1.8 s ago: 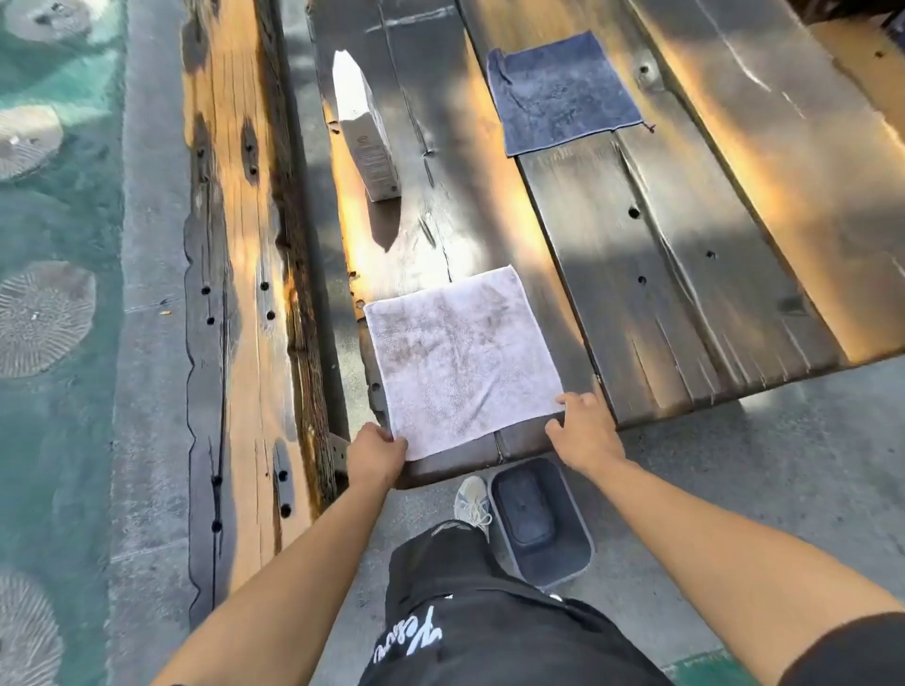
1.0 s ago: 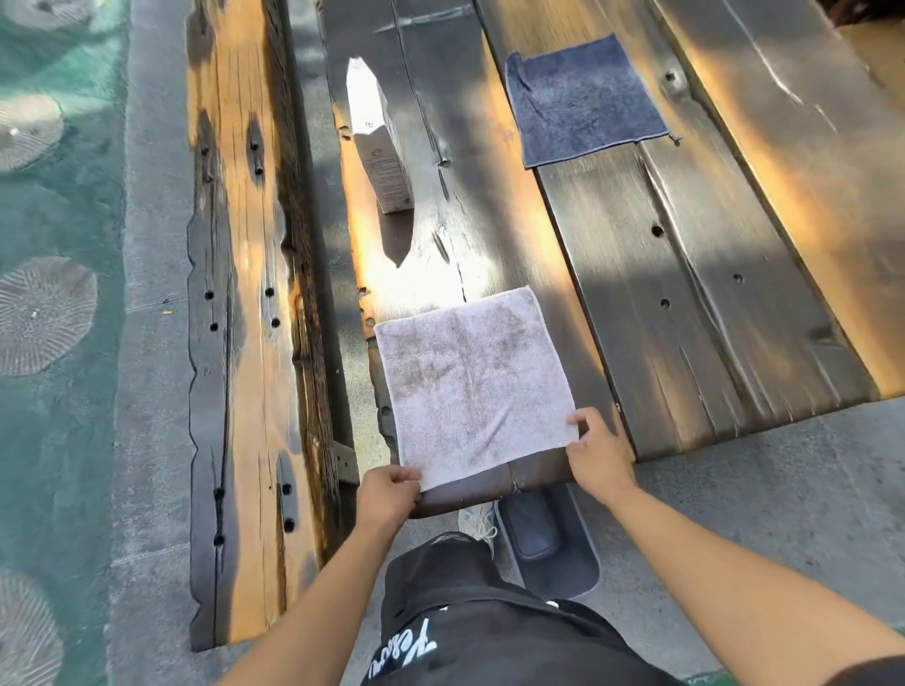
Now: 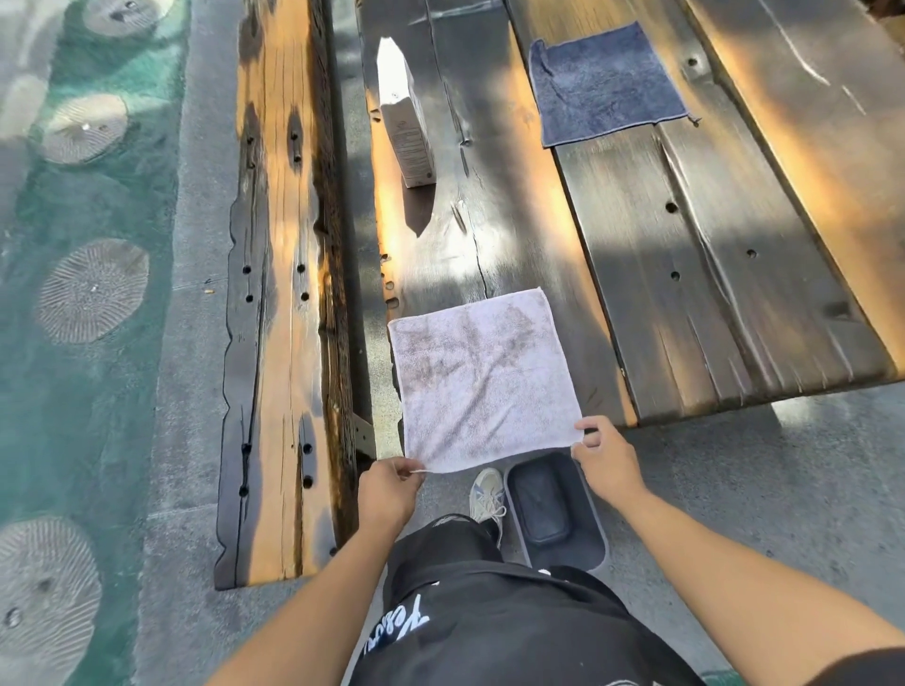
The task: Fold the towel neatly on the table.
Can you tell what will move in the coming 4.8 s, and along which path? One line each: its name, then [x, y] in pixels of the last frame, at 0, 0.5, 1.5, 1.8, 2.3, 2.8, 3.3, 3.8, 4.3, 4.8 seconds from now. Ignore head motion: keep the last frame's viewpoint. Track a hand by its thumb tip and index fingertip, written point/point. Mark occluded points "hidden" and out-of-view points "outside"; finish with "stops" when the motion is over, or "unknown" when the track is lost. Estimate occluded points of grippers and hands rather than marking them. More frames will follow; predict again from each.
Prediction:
pale lavender towel: [485, 380] [483, 379] [475, 344] [475, 343] [470, 341] [471, 345] [490, 385] [484, 398] [445, 398] [453, 394]
left hand: [420, 475]/[421, 471] [415, 459]/[417, 461] [388, 325]/[388, 338] [388, 319]/[387, 333] [399, 343]/[388, 357] [415, 391]/[397, 387] [421, 426]/[414, 417] [416, 428]/[415, 426] [414, 430]/[413, 426] [421, 409]/[425, 429]
right hand: [580, 448]/[577, 432] [594, 442]/[575, 426] [537, 292]/[537, 293] [538, 289]/[539, 293] [547, 320]/[555, 320] [557, 348]/[557, 363] [577, 397]/[579, 393] [553, 398]/[547, 376] [448, 414]/[446, 380] [434, 434]/[426, 408]

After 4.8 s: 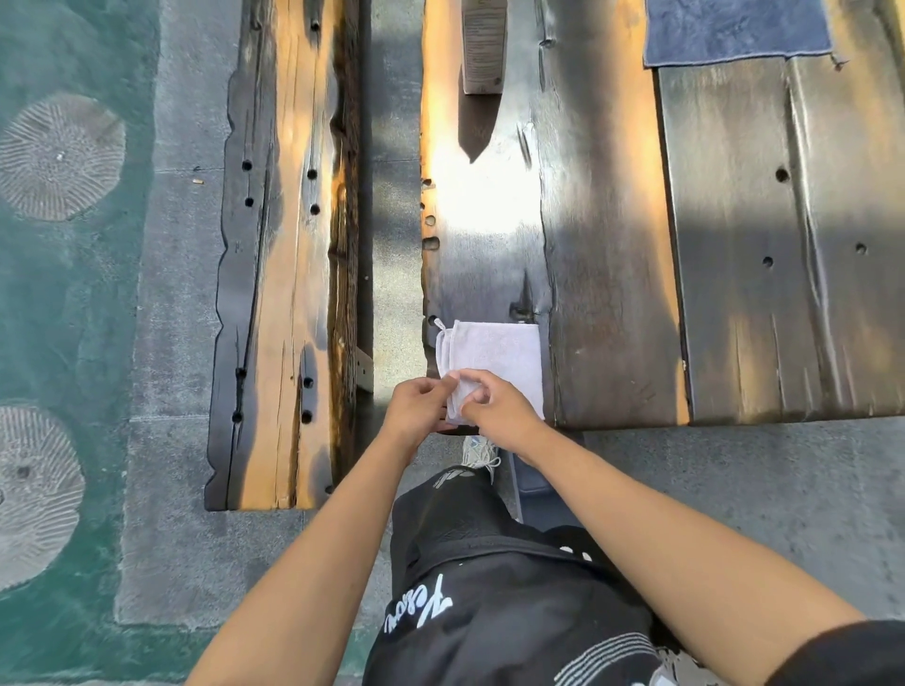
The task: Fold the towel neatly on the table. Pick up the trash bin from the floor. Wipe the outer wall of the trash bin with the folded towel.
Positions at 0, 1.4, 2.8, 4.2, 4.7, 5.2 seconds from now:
pale lavender towel: [493, 364] [657, 670] [583, 602] [598, 583] [577, 559] [570, 550]
gray plastic trash bin: [544, 495] [544, 495] [552, 485] [559, 486] [546, 497] [550, 531]
left hand: [455, 377]/[456, 398] outside [572, 549]/[566, 524] [596, 541]/[571, 535] [583, 535]/[576, 541] [585, 535]/[584, 551]
right hand: [468, 407]/[460, 374] [671, 651]/[640, 621] [604, 606]/[583, 598] [612, 586]/[605, 574] [595, 564]/[585, 555] [578, 556]/[578, 546]

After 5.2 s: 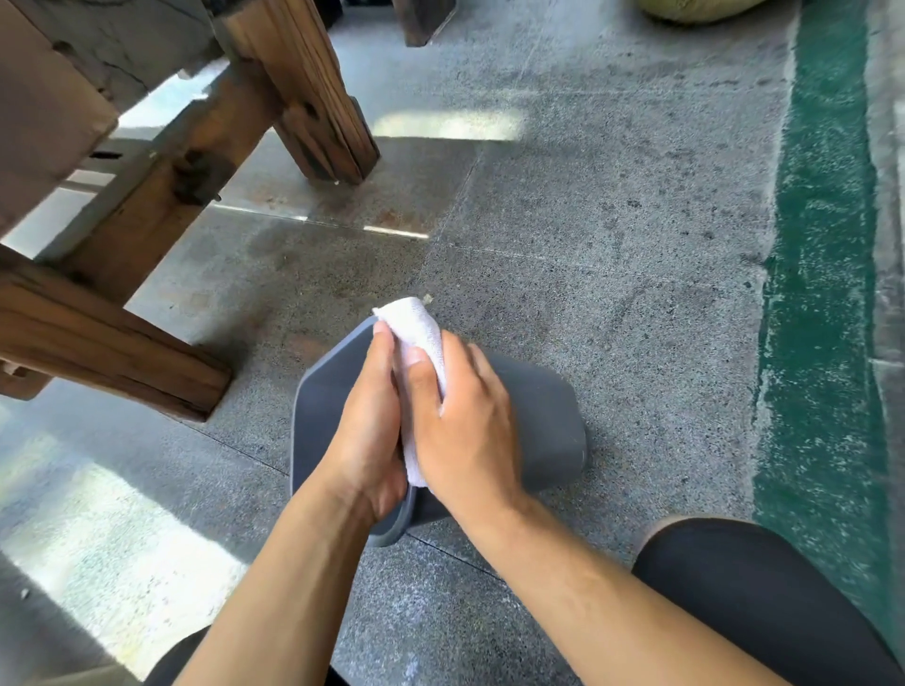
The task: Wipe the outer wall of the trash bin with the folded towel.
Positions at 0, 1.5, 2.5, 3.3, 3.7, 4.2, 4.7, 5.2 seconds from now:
pale lavender towel: [414, 371] [504, 365] [546, 358] [508, 354] [488, 327] [419, 360] [416, 350] [447, 351]
gray plastic trash bin: [445, 429] [411, 410] [422, 413] [428, 441] [451, 449] [502, 455] [506, 455] [514, 452]
left hand: [390, 322]/[455, 348] [304, 303]/[332, 333] [370, 314]/[402, 322] [541, 418]/[545, 424] [459, 348]/[497, 346] [389, 330]/[453, 347] [396, 326]/[447, 346] [413, 332]/[462, 373]
right hand: [418, 350]/[422, 352] [515, 349]/[525, 357] [552, 330]/[552, 335] [515, 334]/[514, 356] [492, 282]/[494, 318] [413, 342]/[436, 355] [411, 345]/[439, 363] [446, 344]/[468, 362]

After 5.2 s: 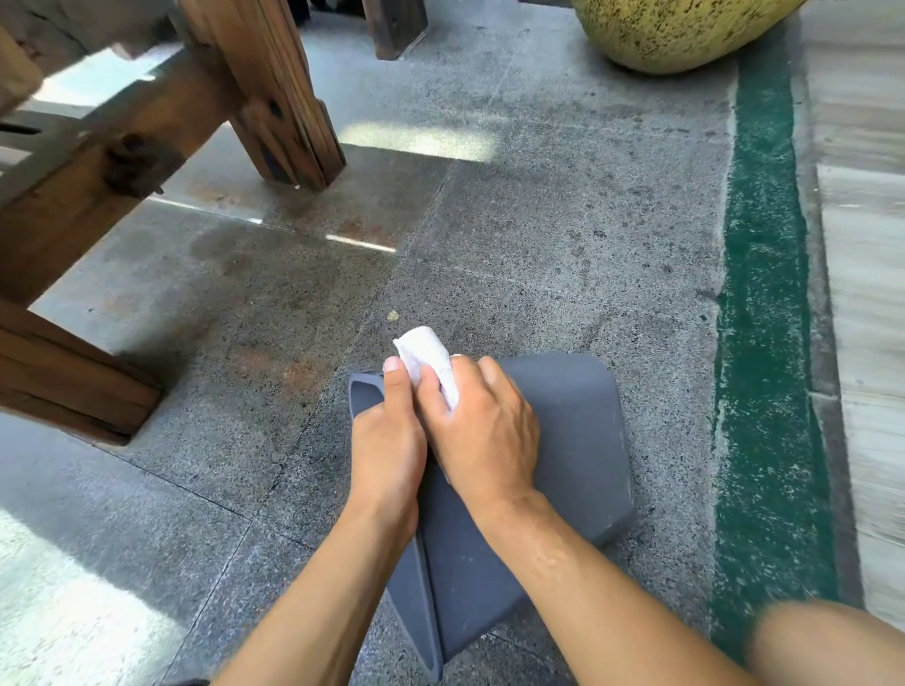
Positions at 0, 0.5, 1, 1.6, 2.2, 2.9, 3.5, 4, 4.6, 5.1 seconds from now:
pale lavender towel: [431, 379] [488, 378] [523, 376] [582, 379] [606, 387] [468, 438] [464, 430] [440, 438] [490, 414] [527, 396]
gray plastic trash bin: [495, 488] [505, 477] [492, 486] [491, 494] [487, 492] [517, 476] [523, 475] [518, 473] [507, 470] [495, 464]
left hand: [396, 357]/[446, 403] [421, 354]/[433, 399] [425, 366]/[426, 391] [418, 378]/[412, 399] [426, 399]/[436, 386] [445, 368]/[515, 396] [430, 374]/[494, 383] [410, 385]/[463, 398] [400, 390]/[447, 411] [391, 393]/[438, 413]
right hand: [431, 371]/[453, 391] [494, 362]/[510, 378] [529, 360]/[544, 378] [594, 362]/[602, 370] [611, 366]/[610, 362] [461, 412]/[473, 400] [461, 418]/[470, 404] [441, 451]/[459, 437] [494, 410]/[504, 397] [535, 391]/[544, 379]

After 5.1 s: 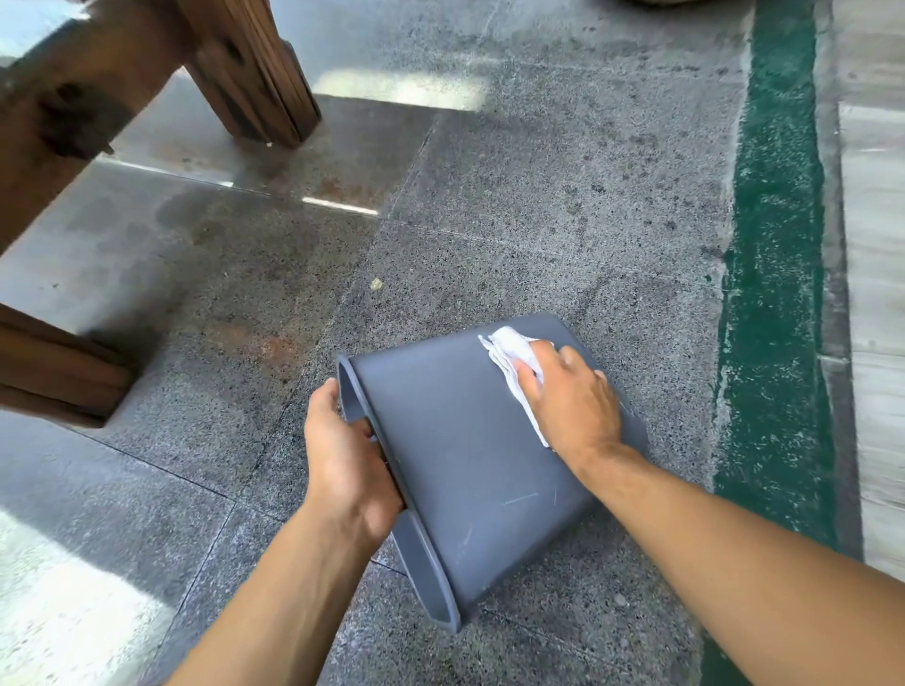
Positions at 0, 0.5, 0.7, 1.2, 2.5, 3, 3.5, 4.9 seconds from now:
pale lavender towel: [515, 369] [562, 349] [595, 351] [641, 318] [439, 397] [452, 377] [474, 347] [664, 329]
gray plastic trash bin: [477, 447] [481, 446] [486, 443] [504, 445] [486, 424] [479, 436] [466, 430] [452, 426]
left hand: [358, 373]/[415, 392] [411, 444]/[416, 412] [413, 443]/[413, 420] [489, 461]/[489, 405] [404, 353]/[471, 358] [436, 391]/[481, 375] [429, 454]/[454, 395] [378, 413]/[417, 369]
right hand: [523, 364]/[534, 351] [568, 344]/[581, 337] [604, 347]/[617, 346] [643, 293]/[644, 305] [415, 383]/[454, 383] [438, 371]/[469, 372] [467, 335]/[488, 343] [667, 301]/[674, 325]

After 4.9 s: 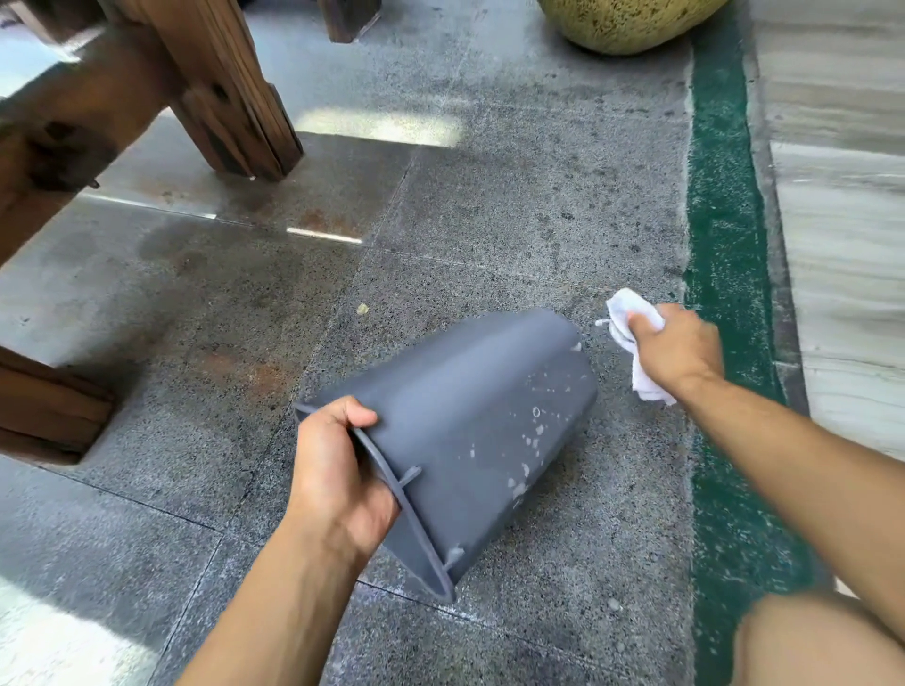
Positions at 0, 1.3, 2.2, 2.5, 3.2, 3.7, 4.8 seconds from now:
pale lavender towel: [636, 339] [438, 370] [409, 389] [429, 381] [479, 357] [543, 327] [692, 352]
gray plastic trash bin: [452, 431] [498, 427] [501, 440] [489, 446] [469, 444] [462, 442] [496, 426]
left hand: [384, 421]/[417, 381] [440, 386]/[484, 368] [371, 363]/[434, 371] [378, 368]/[436, 389] [369, 379]/[398, 405] [380, 377]/[396, 393] [480, 381]/[476, 361]
right hand: [637, 314]/[645, 336] [427, 326]/[445, 328] [400, 373]/[425, 375] [424, 367]/[447, 370] [476, 340]/[493, 343] [541, 310]/[556, 317] [692, 322]/[685, 336]

